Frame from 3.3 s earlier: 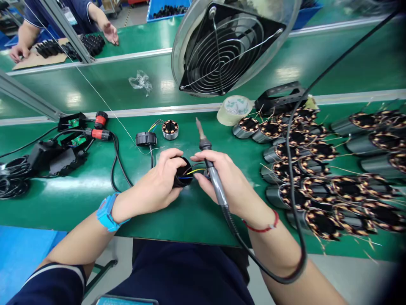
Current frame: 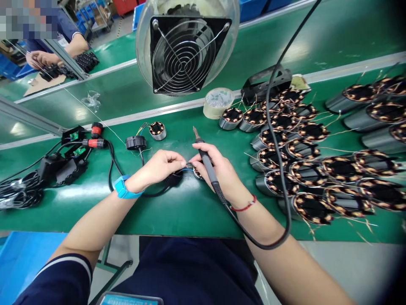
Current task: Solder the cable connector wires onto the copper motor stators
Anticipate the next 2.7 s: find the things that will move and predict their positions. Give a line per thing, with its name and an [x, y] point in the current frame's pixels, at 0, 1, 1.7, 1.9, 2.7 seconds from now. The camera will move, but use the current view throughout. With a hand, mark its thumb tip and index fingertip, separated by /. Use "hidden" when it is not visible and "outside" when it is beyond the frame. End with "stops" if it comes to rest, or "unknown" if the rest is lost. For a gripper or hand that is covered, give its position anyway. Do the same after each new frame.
soldering iron: [208, 165] [212, 180] [201, 184] [210, 181] [210, 170]
round black connector cap with wires: [174, 176] [175, 180] [166, 177] [170, 182] [180, 186]
copper-wound motor stator: [199, 171] [201, 172] [190, 175] [197, 174] [198, 173]
left hand: [187, 163]/[184, 169] [184, 183]/[178, 180] [175, 191]/[178, 188] [185, 189]/[183, 180] [192, 171]/[189, 179]
right hand: [195, 163]/[192, 147] [201, 175]/[194, 162] [188, 181]/[180, 171] [196, 177]/[190, 166] [198, 170]/[193, 157]

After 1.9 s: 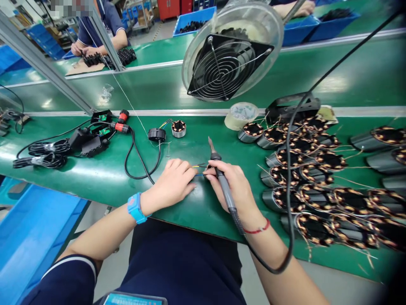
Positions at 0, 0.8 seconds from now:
soldering iron: [222, 180] [224, 170]
round black connector cap with wires: [183, 174] [192, 179]
left hand: [196, 183]/[195, 175] [206, 167]/[202, 174]
right hand: [209, 174]/[207, 162] [212, 169]/[211, 155]

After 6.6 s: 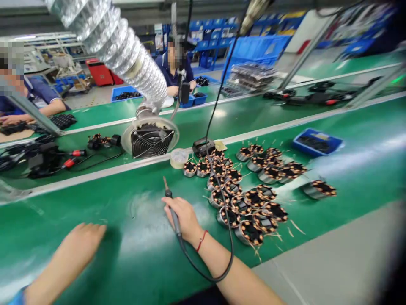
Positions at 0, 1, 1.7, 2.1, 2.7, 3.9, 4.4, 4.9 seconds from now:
soldering iron: [173, 212] [207, 230] [177, 221] [177, 213] [178, 212] [181, 199] [270, 142] [234, 133]
copper-wound motor stator: [228, 217] [210, 222] [174, 221] [172, 215] [171, 215] [174, 199] [177, 196] [177, 196]
left hand: [109, 240]/[115, 239] [144, 220]/[147, 223] [161, 229]/[162, 236] [161, 208]/[162, 213] [161, 208]/[160, 217] [163, 193]/[167, 194] [139, 222]/[142, 210] [135, 213]/[142, 209]
right hand: [166, 209]/[161, 202] [206, 227]/[198, 222] [172, 237]/[164, 217] [167, 226]/[166, 206] [167, 226]/[165, 206] [173, 209]/[172, 192] [278, 129]/[269, 143] [239, 115]/[230, 127]

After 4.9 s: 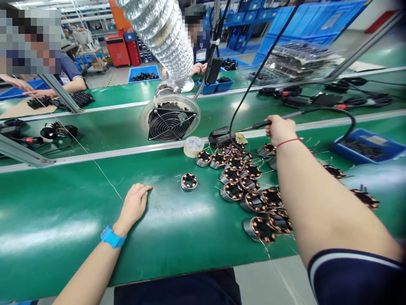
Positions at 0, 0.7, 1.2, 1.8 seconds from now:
soldering iron: [263, 124] [233, 138] stops
copper-wound motor stator: [189, 182] [189, 182] [193, 175] [193, 174]
copper-wound motor stator: [232, 191] [225, 197] [193, 207] [186, 201]
left hand: [146, 192]/[152, 189] [155, 203]/[158, 200] [193, 182]/[191, 173] [177, 192]/[175, 199]
right hand: [275, 102]/[260, 116] [224, 208]/[223, 203] [196, 218]/[193, 211] [186, 211]/[185, 193]

